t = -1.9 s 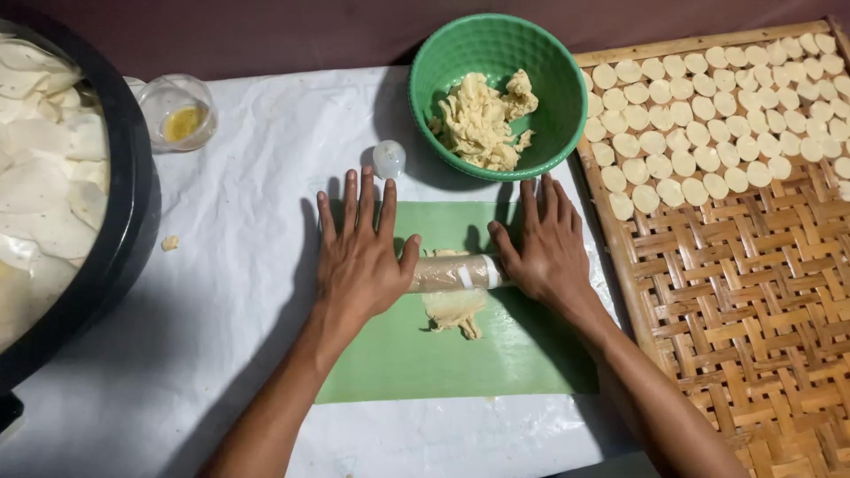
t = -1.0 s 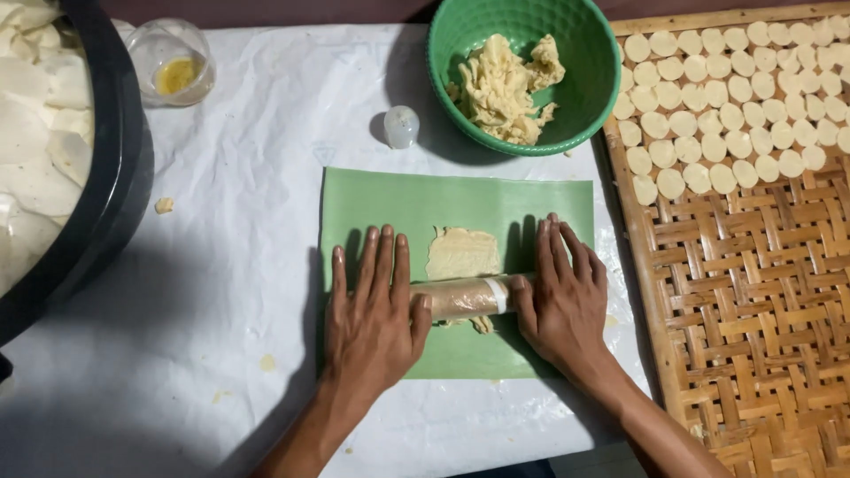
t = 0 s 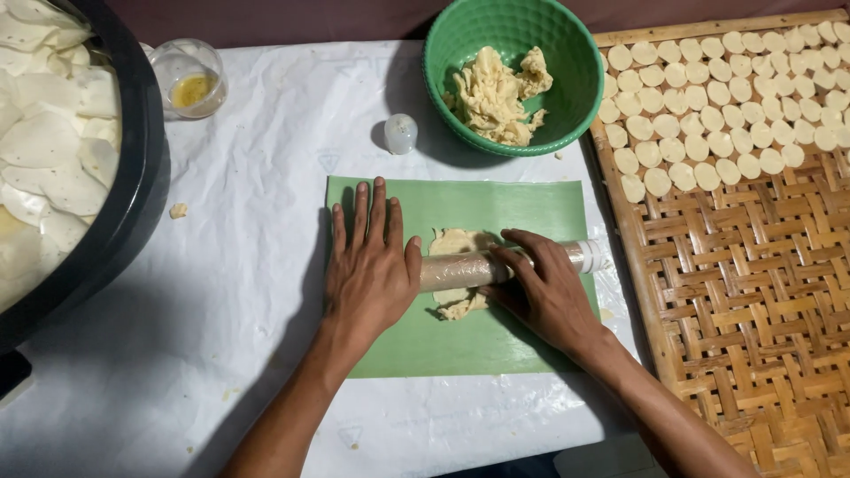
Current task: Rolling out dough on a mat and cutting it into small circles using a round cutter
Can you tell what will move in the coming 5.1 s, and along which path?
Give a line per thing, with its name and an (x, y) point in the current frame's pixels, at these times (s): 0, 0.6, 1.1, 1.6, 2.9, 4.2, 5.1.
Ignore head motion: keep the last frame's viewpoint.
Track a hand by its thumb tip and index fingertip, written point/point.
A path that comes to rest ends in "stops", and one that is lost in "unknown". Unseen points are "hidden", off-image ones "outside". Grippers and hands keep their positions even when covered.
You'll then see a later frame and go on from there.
plastic-wrapped rolling pin: (470, 270) (470, 292) (469, 299) (477, 325) (485, 353) (466, 269) (458, 306)
flattened sheet of dough: (462, 274) (461, 274) (461, 279) (463, 280) (465, 290) (465, 300) (465, 318)
left hand: (417, 242)/(394, 203) (429, 297)/(420, 250) (425, 268)/(394, 221) (446, 339)/(416, 286) (461, 403)/(431, 347) (455, 250)/(409, 191) (402, 350)/(431, 306)
right hand: (493, 285)/(493, 249) (502, 265)/(512, 218) (504, 240)/(519, 204) (510, 313)/(532, 252) (523, 382)/(551, 320) (488, 218)/(501, 176) (482, 227)/(484, 187)

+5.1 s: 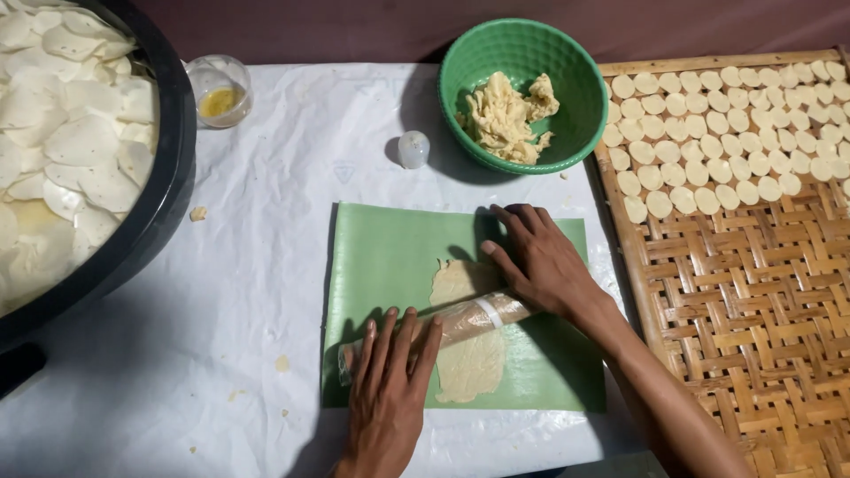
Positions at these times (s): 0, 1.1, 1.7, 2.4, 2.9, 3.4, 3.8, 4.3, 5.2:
plastic-wrapped rolling pin: (462, 321) (447, 293) (448, 260) (444, 248) (452, 262) (456, 270) (454, 284) (465, 312) (463, 266)
green mat: (462, 308) (457, 312) (456, 301) (450, 323) (452, 316) (453, 327) (452, 326) (449, 318) (455, 327)
flattened sheet of dough: (469, 333) (460, 325) (457, 308) (450, 332) (453, 317) (457, 330) (452, 339) (447, 318) (463, 340)
left hand: (406, 363)/(436, 320) (448, 299)/(400, 250) (439, 248)/(399, 191) (411, 273)/(406, 235) (426, 263)/(404, 216) (427, 270)/(402, 224) (425, 248)/(390, 201) (440, 299)/(400, 253) (420, 203)/(367, 160)
right hand: (487, 244)/(491, 206) (481, 276)/(488, 222) (481, 234)/(492, 200) (504, 214)/(513, 209) (502, 257)/(521, 213) (501, 262)/(525, 212) (501, 224)/(512, 204) (497, 273)/(510, 223) (495, 202)/(509, 217)

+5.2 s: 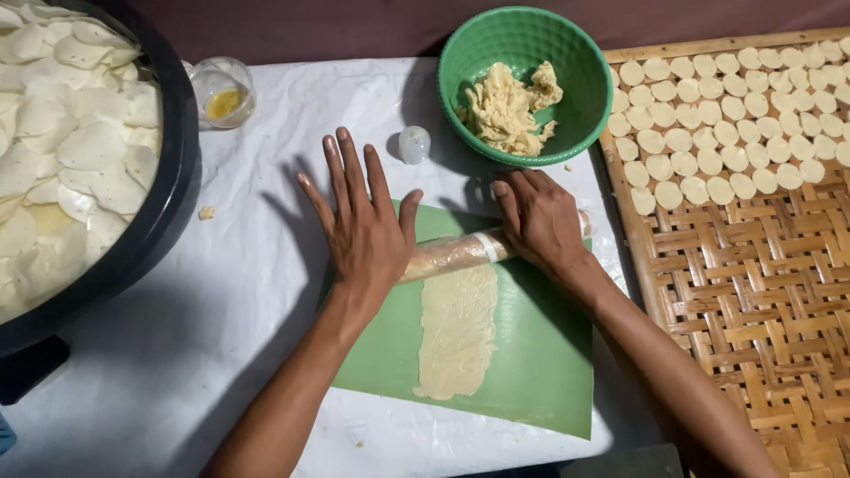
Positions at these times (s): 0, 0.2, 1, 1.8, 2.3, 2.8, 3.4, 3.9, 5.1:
plastic-wrapped rolling pin: (465, 251) (467, 259) (455, 228) (435, 207) (436, 207) (435, 210) (440, 195) (445, 196) (467, 211)
green mat: (457, 311) (455, 306) (456, 309) (456, 283) stops
flattened sheet of dough: (458, 320) (459, 309) (453, 298) stops
small lump of dough: (545, 85) (545, 85) (545, 85) (539, 75) (558, 83) (608, 27) (510, 214) (483, 214) (487, 229)
left hand: (420, 188)/(367, 146) (457, 289)/(415, 244) (433, 252)/(416, 214) (423, 224)/(396, 202) (426, 224)/(398, 202) (426, 225)/(397, 203) (428, 217)/(401, 195) (426, 223)/(404, 194) (459, 236)/(435, 177)
right hand: (497, 186)/(511, 201) (507, 204)/(520, 225) (572, 264)/(597, 260) (551, 99)/(527, 62) (549, 98)/(556, 69) (601, 6)/(598, 6) (498, 240)/(511, 202) (499, 224)/(491, 211) (548, 179)/(556, 181)

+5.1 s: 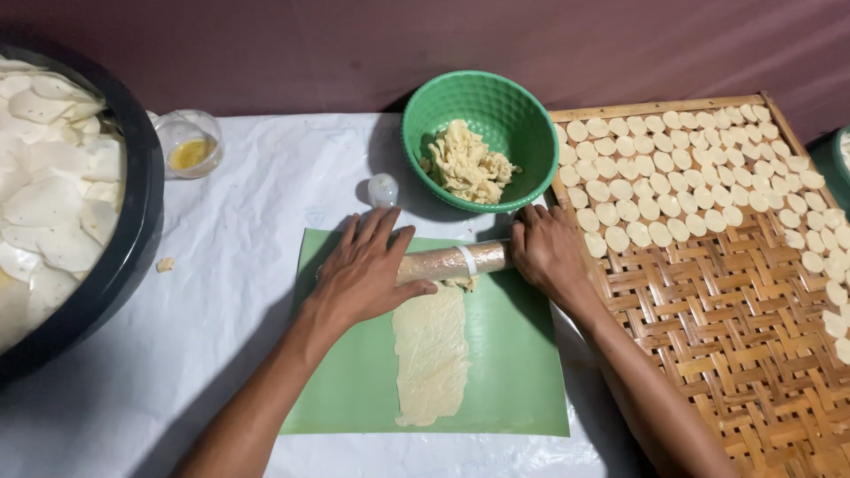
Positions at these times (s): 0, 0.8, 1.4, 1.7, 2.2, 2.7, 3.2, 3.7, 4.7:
plastic-wrapped rolling pin: (441, 263) (447, 276) (451, 287) (463, 310) (436, 300) (434, 312) (441, 320) (444, 341) (451, 338)
green mat: (428, 332) (432, 332) (432, 339) (426, 337) (397, 318) (397, 319) (395, 316) (402, 328) (398, 316)
flattened sheet of dough: (430, 343) (434, 345) (435, 352) (438, 345) (411, 326) (411, 324) (416, 319) (423, 330) (423, 317)
small lump of dough: (461, 281) (465, 294) (472, 308) (466, 290) (448, 283) (445, 281) (447, 283) (454, 297) (452, 289)
left hand: (434, 288)/(410, 231) (435, 292)/(422, 248) (420, 260)/(400, 227) (436, 314)/(414, 271) (402, 325)/(390, 290) (409, 295)/(379, 258) (418, 313)/(386, 265) (427, 339)/(392, 293) (413, 333)/(378, 285)
right hand: (516, 231)/(523, 232) (502, 234)/(515, 203) (503, 256)/(524, 203) (509, 299)/(535, 242) (485, 296)/(511, 245) (487, 274)/(507, 228) (497, 292)/(519, 240) (503, 315)/(525, 264) (502, 295)/(518, 248)

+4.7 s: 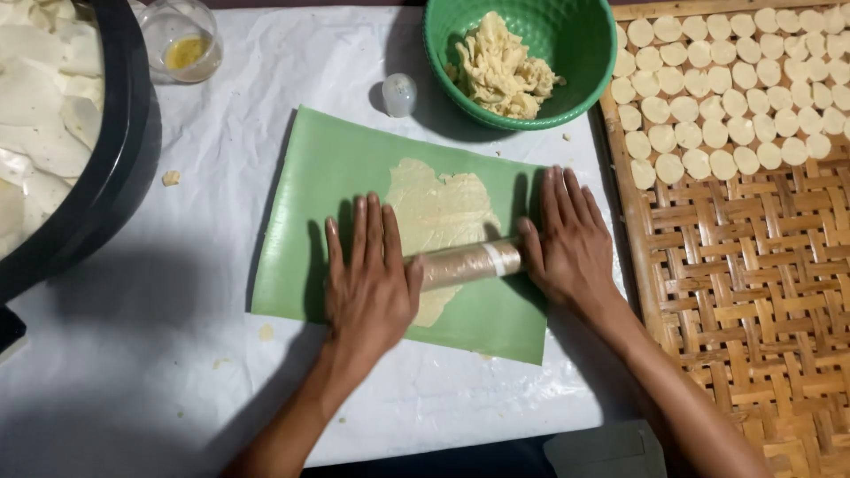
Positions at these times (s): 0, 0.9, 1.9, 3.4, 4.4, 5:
plastic-wrapped rolling pin: (465, 264) (420, 220) (427, 256) (377, 239) stops
left hand: (423, 256)/(388, 204) (378, 255)/(352, 223) (400, 233)/(351, 183) (354, 277)/(343, 233) (358, 269)/(343, 226) (359, 273)/(343, 228)
right hand: (523, 222)/(547, 170) (487, 170)/(513, 162) (476, 199)/(481, 158) (582, 166)/(590, 158) (502, 60)/(491, 51) (521, 12)/(525, 5)

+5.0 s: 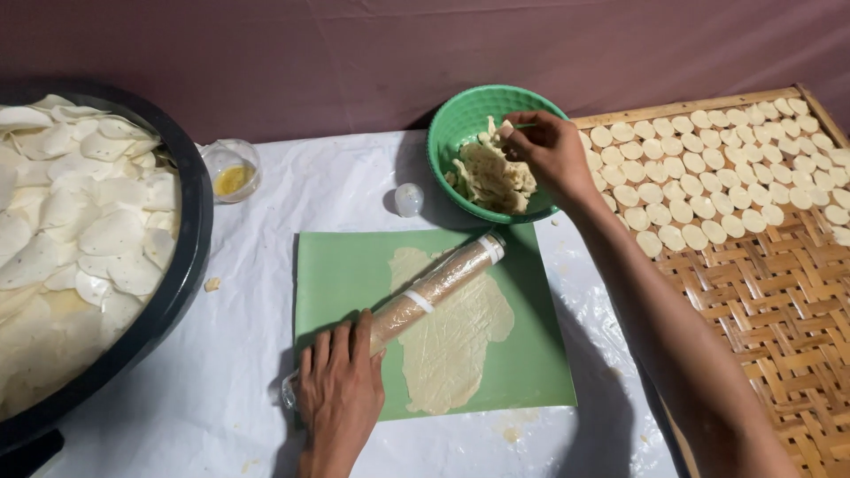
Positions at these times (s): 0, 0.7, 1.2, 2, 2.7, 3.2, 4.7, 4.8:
plastic-wrapped rolling pin: (397, 316) (400, 313) (459, 314) (452, 333) (464, 353) (463, 344) (465, 354) (464, 345)
small pinch of dough: (505, 133) (498, 326) (496, 333) (493, 345) (499, 364) (500, 363) (503, 378) (503, 375)
left hand: (379, 352)/(364, 312) (382, 350)/(369, 310) (427, 347)/(430, 303) (435, 314)/(406, 278) (451, 364)/(423, 314) (435, 319)/(400, 271) (454, 344)/(409, 294) (448, 324)/(405, 276)
right hand: (500, 128)/(502, 122) (512, 353)/(498, 331) (511, 352)/(496, 323) (509, 283)/(518, 243) (526, 345)/(540, 289) (504, 298)/(518, 247) (518, 323)/(527, 269) (510, 303)/(517, 252)

